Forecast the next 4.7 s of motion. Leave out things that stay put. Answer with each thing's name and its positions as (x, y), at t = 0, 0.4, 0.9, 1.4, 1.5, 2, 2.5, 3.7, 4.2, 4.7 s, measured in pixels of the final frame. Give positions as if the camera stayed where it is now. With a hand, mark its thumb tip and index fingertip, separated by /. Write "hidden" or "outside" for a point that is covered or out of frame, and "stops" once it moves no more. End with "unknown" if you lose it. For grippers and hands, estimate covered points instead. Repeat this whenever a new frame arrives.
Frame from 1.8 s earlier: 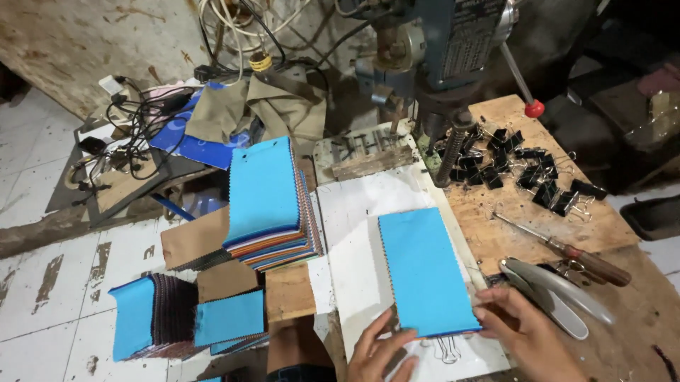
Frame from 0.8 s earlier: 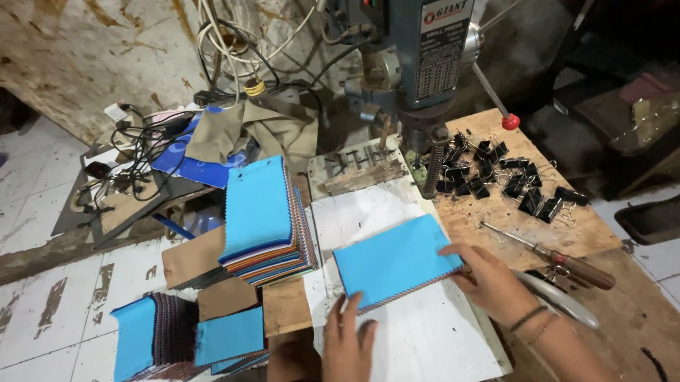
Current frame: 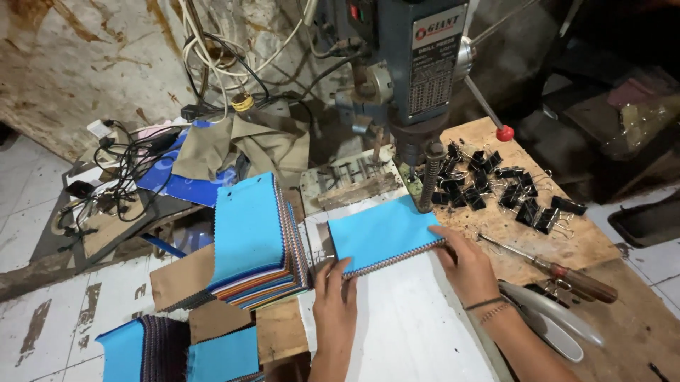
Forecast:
blue-topped fabric swatch stack with binder clip: (385, 235) (377, 217) (376, 217) (375, 217) (373, 217) (371, 217) (376, 216) (381, 213) (377, 218) (378, 220)
drill press feed handle with red knobs: (471, 79) (471, 79) (471, 79) (471, 79) (471, 79) (471, 79) (471, 79) (471, 79) (488, 52) (499, 71)
left hand: (354, 280)/(350, 262) (349, 257)/(345, 237) (349, 253)/(345, 235) (351, 253)/(345, 236) (352, 254)/(344, 236) (356, 252)/(343, 233) (351, 254)/(345, 236) (355, 256)/(345, 235) (404, 219)/(395, 198) (407, 212)/(398, 192)
right hand: (437, 252)/(433, 230) (429, 233)/(431, 210) (442, 228)/(439, 208) (434, 233)/(436, 205) (434, 233)/(433, 208) (436, 229)/(434, 211) (432, 232)/(435, 218) (437, 230)/(439, 214) outside (553, 85)/(559, 105)

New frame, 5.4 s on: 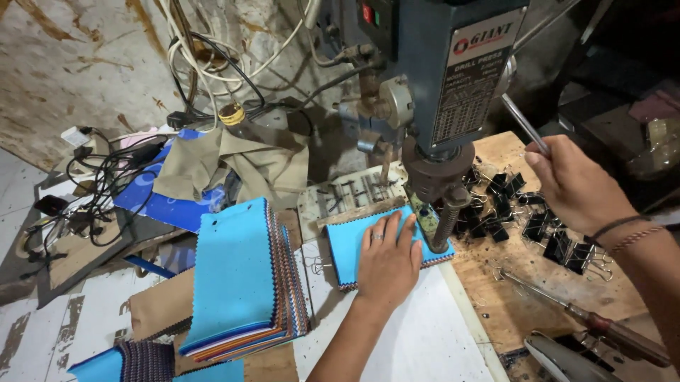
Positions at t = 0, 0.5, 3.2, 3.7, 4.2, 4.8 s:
drill press feed handle with red knobs: (515, 109) (508, 101) hidden (534, 66) stops
yellow-capped bottle wrapped in khaki cloth: (259, 157) (259, 157) (255, 157) (317, 188) (347, 211) (347, 210)
left hand: (420, 242)/(411, 216) (421, 242)/(411, 217) (270, 154)/(241, 125) (311, 225)/(326, 178) (355, 226)/(362, 199) (359, 220)/(369, 197)
right hand: (531, 155)/(537, 162) (512, 150)/(513, 154) unknown

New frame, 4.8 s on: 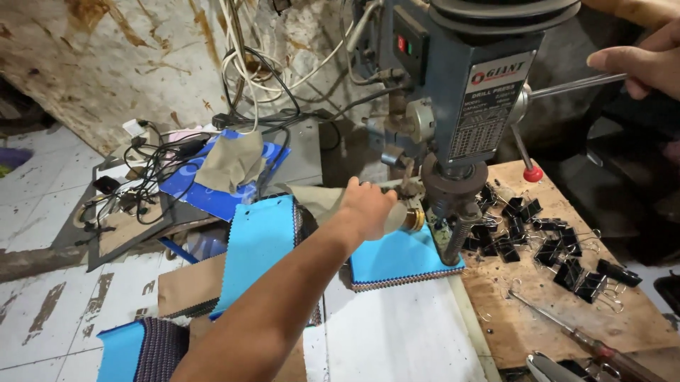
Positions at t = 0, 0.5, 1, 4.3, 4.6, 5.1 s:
drill press feed handle with red knobs: (550, 92) (550, 93) (548, 92) (554, 110) (541, 112) (561, 117)
yellow-capped bottle wrapped in khaki cloth: (367, 212) (369, 211) (368, 211) (285, 157) stops
left hand: (377, 223)/(388, 203) (380, 221)/(393, 199) (382, 221)/(395, 198) (453, 206)/(465, 195) (597, 195)/(644, 99) (587, 165)/(621, 113)
right hand: (594, 58)/(598, 37) (594, 51)/(634, 94) (601, 48)/outside (616, 83)/(646, 140) (628, 84)/(637, 115) (657, 79)/(623, 79)

